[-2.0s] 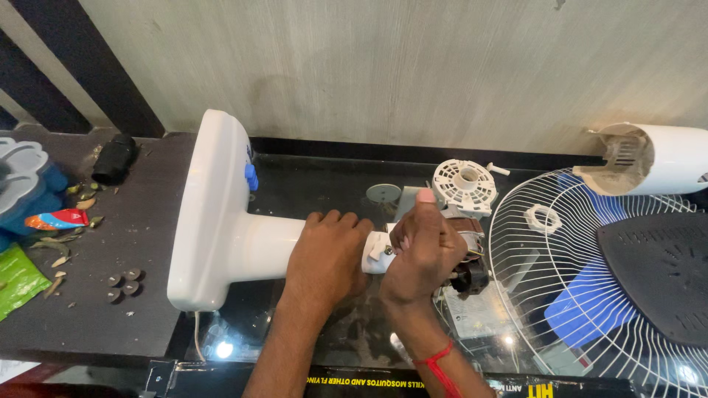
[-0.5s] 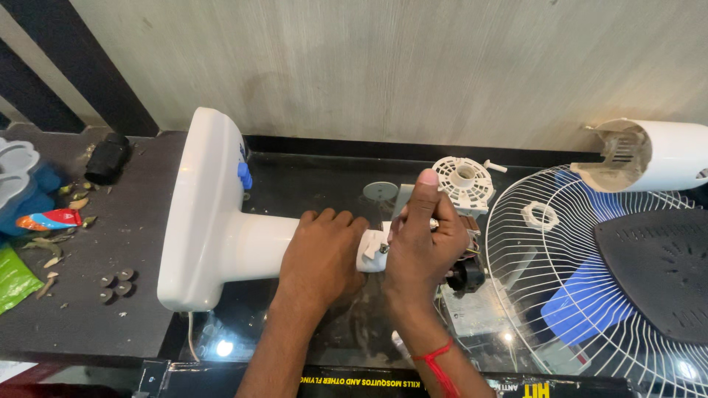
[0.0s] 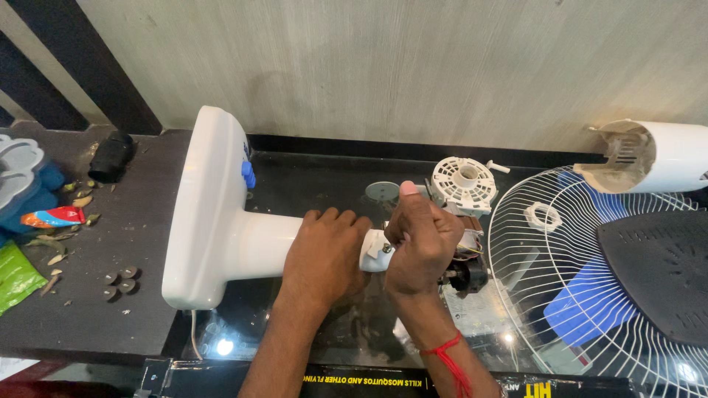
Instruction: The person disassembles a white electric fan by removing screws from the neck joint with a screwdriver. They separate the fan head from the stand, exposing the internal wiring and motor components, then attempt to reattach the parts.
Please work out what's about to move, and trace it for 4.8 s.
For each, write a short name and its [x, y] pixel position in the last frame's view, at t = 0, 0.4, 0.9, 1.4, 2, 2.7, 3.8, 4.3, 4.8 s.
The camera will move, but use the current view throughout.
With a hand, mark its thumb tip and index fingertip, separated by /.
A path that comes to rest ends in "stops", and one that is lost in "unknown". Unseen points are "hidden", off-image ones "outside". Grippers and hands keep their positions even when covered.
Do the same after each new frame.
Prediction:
green-handled screwdriver: [394, 244] [410, 239] [396, 244] [410, 243] [411, 232] [397, 239] [398, 234] [403, 235] [403, 232]
left hand: [359, 270]/[359, 238] [354, 271]/[358, 241] [357, 270]/[360, 240] [356, 270]/[360, 238] [355, 272]/[357, 240] [359, 269]/[360, 240] [356, 271]/[360, 238] [387, 282]/[377, 219] [390, 252]/[396, 232]
right hand: [413, 190]/[407, 244] [460, 182]/[430, 208] [400, 195]/[418, 234] [486, 196]/[439, 236] [464, 182]/[416, 209] [397, 189]/[392, 243] [397, 197]/[414, 218] [418, 199]/[420, 213] [419, 211]/[406, 208]

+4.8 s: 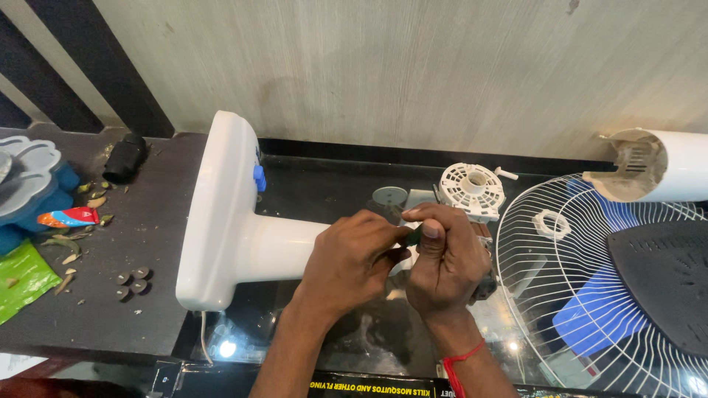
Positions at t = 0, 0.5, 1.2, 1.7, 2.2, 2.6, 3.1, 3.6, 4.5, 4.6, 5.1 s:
right hand: [430, 216]/[416, 213] [409, 218]/[433, 214] [415, 224]/[418, 210] [416, 207]/[428, 254] [441, 202]/[425, 235] [399, 227]/[435, 257] [409, 207]/[432, 256] [439, 194]/[427, 232] [441, 198]/[430, 240] [424, 207]/[427, 253] [457, 204]/[441, 227]

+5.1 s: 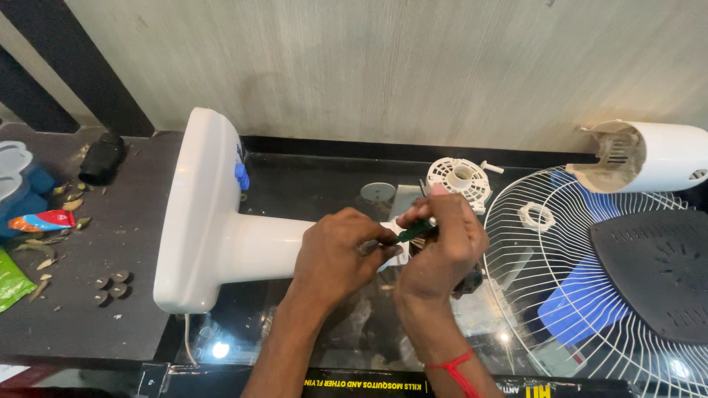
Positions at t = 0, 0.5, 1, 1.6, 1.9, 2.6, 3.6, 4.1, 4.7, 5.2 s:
green-handled screwdriver: [412, 231] [409, 235] [407, 239] [408, 227] hidden hidden [394, 244] [401, 233] [420, 226] [411, 228]
left hand: [392, 250]/[387, 237] [388, 251]/[380, 235] [390, 253]/[394, 236] [398, 248]/[393, 233] [385, 254]/[386, 236] [384, 250]/[388, 237] [392, 261]/[391, 222] [391, 265]/[391, 227] [391, 262]/[391, 236] [389, 262]/[387, 239]
right hand: [442, 195]/[426, 219] [371, 227]/[413, 256] [437, 196]/[422, 221] [462, 174]/[441, 198] [384, 204]/[408, 250] [399, 196]/[410, 241] [421, 179]/[419, 231] [416, 191]/[411, 205] [405, 223]/[434, 220] [410, 228]/[412, 209]

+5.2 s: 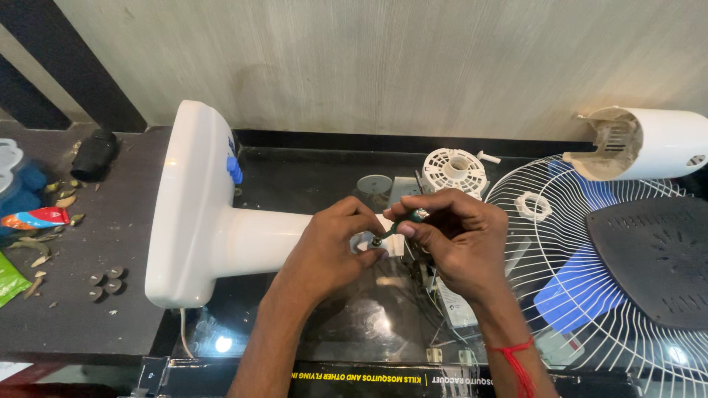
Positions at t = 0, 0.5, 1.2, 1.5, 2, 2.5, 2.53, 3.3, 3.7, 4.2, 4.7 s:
left hand: [382, 257]/[380, 234] [379, 266]/[376, 224] [374, 273]/[365, 226] stops
right hand: [402, 222]/[403, 203] [392, 221]/[404, 184] [387, 227]/[409, 195] [398, 221]/[420, 201] [388, 228]/[419, 214] [391, 234]/[419, 215] [386, 237]/[417, 216] [382, 239]/[410, 212] [398, 229]/[409, 208] [390, 228]/[407, 206] [403, 230]/[404, 206]

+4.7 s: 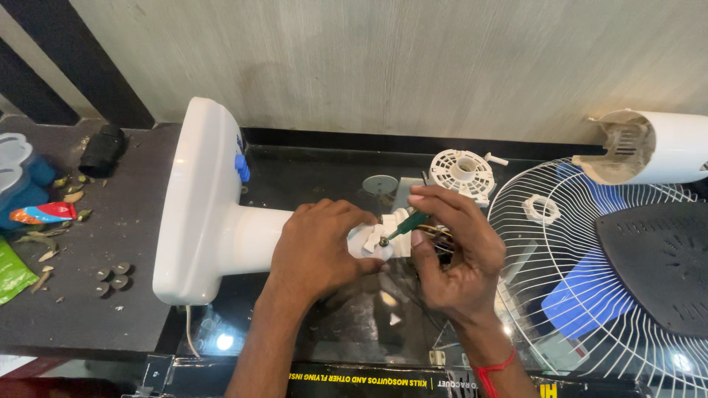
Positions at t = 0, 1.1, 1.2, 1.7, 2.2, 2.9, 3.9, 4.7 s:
green-handled screwdriver: [410, 223] [414, 223] [414, 223] [413, 221] [418, 219] [432, 214] [405, 232] [406, 229]
left hand: [380, 272]/[373, 224] [379, 271]/[373, 227] [379, 272]/[373, 226] [383, 265]/[383, 218] [385, 255]/[387, 234] [390, 254]/[391, 228] [379, 262]/[384, 207] [385, 255]/[381, 209]
right hand: [416, 229]/[418, 205] [409, 227]/[422, 195] [411, 226]/[418, 195] [408, 227]/[424, 193] [404, 228]/[422, 195] [431, 217]/[443, 179] [383, 248]/[415, 179] [382, 246]/[423, 201]

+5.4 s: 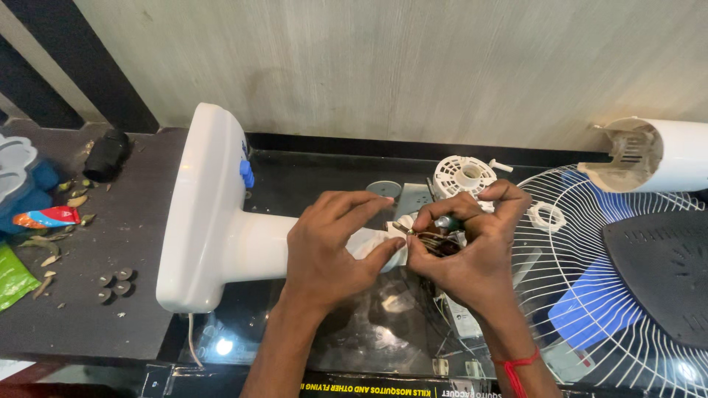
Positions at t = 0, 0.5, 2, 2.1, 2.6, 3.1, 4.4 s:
green-handled screwdriver: [446, 223] [468, 221] [413, 243] [413, 246] [409, 243] [411, 242] [434, 224]
long metal bolt: [403, 228] [413, 221] [52, 193] [50, 199] [87, 245] [102, 246] [96, 267]
left hand: [397, 246]/[388, 203] [401, 229]/[400, 212] [45, 200]/outside [44, 206]/outside [81, 243]/[53, 224] [92, 239]/[58, 220] outside
right hand: [412, 243]/[420, 228] [424, 229]/[489, 191] [382, 239]/[415, 193] [381, 241]/[413, 196] [379, 236]/[394, 218] [383, 235]/[417, 190] [416, 231]/[432, 194]

